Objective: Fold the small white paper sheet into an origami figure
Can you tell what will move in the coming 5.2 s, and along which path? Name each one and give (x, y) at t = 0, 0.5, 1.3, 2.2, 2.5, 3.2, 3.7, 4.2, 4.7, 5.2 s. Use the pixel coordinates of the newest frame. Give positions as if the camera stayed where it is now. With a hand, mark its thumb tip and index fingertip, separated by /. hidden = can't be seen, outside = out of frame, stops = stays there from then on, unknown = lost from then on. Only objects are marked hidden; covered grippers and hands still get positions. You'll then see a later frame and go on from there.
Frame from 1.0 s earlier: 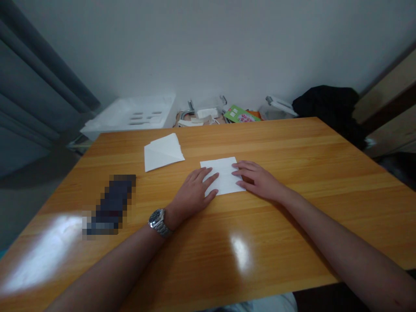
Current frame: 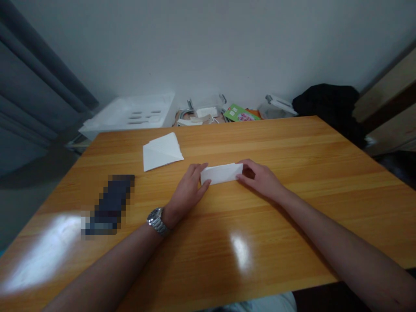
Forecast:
left hand: (209, 180)/(208, 164) (208, 181)/(202, 156) (208, 185)/(223, 182) (220, 196)/(219, 181) (220, 197)/(218, 183) (221, 196)/(219, 182) (217, 189)/(220, 187) (216, 188)/(218, 187) (215, 189)/(212, 191) (216, 189)/(219, 177)
right hand: (239, 177)/(236, 166) (238, 175)/(235, 160) (237, 177)/(230, 174) (233, 195)/(224, 188) (235, 195)/(225, 184) (234, 189)/(225, 186) (233, 187)/(227, 187) (235, 177)/(235, 183) (232, 175)/(232, 180) (231, 176)/(231, 178)

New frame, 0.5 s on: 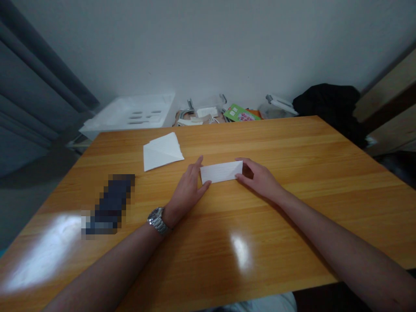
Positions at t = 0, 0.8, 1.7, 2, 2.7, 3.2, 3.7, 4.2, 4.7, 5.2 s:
small folded white paper: (221, 172) (221, 174) (222, 174) (222, 175) (222, 175) (221, 178) (223, 178) stops
left hand: (209, 181)/(202, 156) (208, 185)/(223, 182) (221, 196)/(219, 181) (220, 197)/(218, 183) (221, 196)/(219, 182) (217, 189)/(220, 187) (216, 188)/(218, 186) (216, 189)/(212, 191) (216, 189)/(219, 177) (217, 187)/(219, 178)
right hand: (238, 175)/(235, 160) (238, 177)/(230, 174) (233, 194)/(224, 188) (236, 195)/(225, 184) (234, 189)/(226, 186) (233, 187)/(227, 187) (235, 177)/(236, 183) (232, 175)/(232, 180) (231, 176)/(231, 178) (231, 175)/(231, 176)

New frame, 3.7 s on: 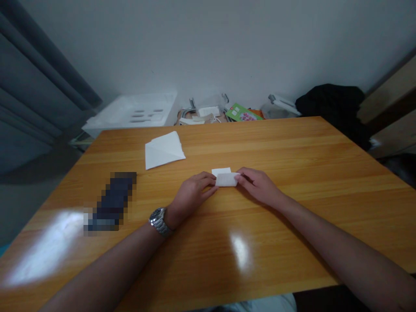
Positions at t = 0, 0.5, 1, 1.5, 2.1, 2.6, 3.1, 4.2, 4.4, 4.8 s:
left hand: (217, 187)/(219, 186) (217, 188)/(213, 191) (218, 189)/(220, 177) (218, 186)/(220, 178) (218, 187)/(220, 178) (216, 186)/(218, 174) (217, 185)/(216, 172) (213, 180)/(214, 175) stops
right hand: (236, 176)/(237, 182) (233, 175)/(233, 179) (233, 176)/(232, 178) (233, 175)/(232, 176) (232, 176)/(230, 172) (231, 178)/(232, 174) (231, 177)/(232, 174) (230, 179)/(231, 180) stops

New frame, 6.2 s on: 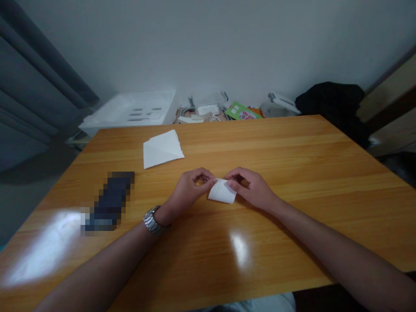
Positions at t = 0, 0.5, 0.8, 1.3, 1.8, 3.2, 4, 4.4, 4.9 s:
small folded white paper: (222, 192) (225, 196) (232, 181) (231, 183) (233, 180) (224, 188) (222, 194) (219, 191) (220, 198)
right hand: (228, 183)/(227, 181) (227, 185)/(226, 187) (236, 172)/(235, 173) (235, 175)/(235, 178) (240, 170)/(238, 173) (230, 177)/(229, 180) (228, 182)/(227, 186) (227, 182)/(228, 187) (226, 185)/(225, 189)

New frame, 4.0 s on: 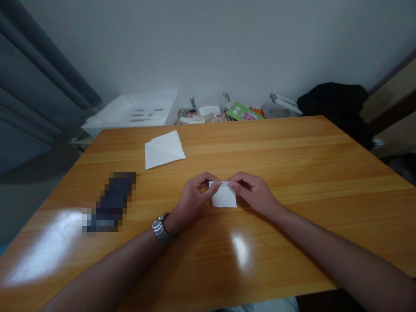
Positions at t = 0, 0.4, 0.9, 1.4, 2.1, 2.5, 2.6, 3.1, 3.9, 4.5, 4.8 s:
small folded white paper: (224, 195) (220, 192) (221, 199) (224, 195) (229, 188) (229, 189) (229, 188) (227, 192) (226, 191) (230, 183) (227, 182)
left hand: (220, 183)/(218, 185) (215, 177)/(215, 180) (221, 183)/(220, 186) (220, 183)/(217, 188) (220, 183)/(219, 191) (219, 182)/(217, 194) (218, 183)/(216, 193) (216, 184)/(217, 187) (216, 180)/(218, 178) (224, 197)/(229, 184) (222, 200)/(227, 183)
right hand: (230, 183)/(229, 188) (229, 183)/(229, 188) (228, 187)/(227, 190) (231, 183)/(230, 187) (236, 178)/(234, 180) (236, 178)/(234, 181) (235, 178)/(235, 181) (232, 181)/(232, 186) (233, 181)/(230, 185) (233, 181)/(228, 170) (230, 189)/(225, 171)

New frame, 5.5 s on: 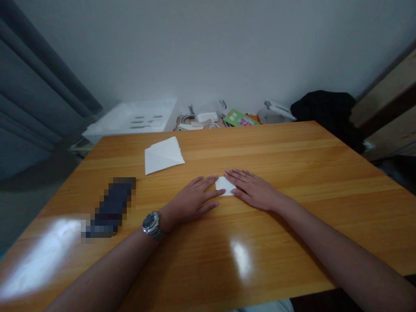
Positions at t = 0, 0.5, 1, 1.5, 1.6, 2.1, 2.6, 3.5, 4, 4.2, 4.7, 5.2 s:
small folded white paper: (225, 185) (218, 182) (217, 187) (218, 187) (217, 187) (221, 184) (223, 178) (219, 181) (218, 180) (218, 180) (219, 180) (215, 182)
left hand: (217, 205)/(225, 192) (214, 194)/(216, 179) (218, 201)/(216, 177) (218, 200)/(217, 178) (217, 197)/(217, 175) (222, 207)/(222, 197) (222, 205)/(228, 187) (220, 202)/(224, 188) (220, 201)/(224, 186) (219, 200)/(223, 186) (218, 200)/(221, 187) (217, 197)/(218, 185)
right hand: (233, 192)/(225, 176) (233, 196)/(224, 187) (230, 197)/(222, 190) (228, 198)/(223, 192) (228, 195)/(224, 193) (232, 178)/(229, 180) (241, 172)/(241, 174) (235, 187)/(225, 181) (235, 188)/(223, 181) (235, 188)/(224, 181) (237, 189)/(228, 182) (233, 196)/(224, 189)

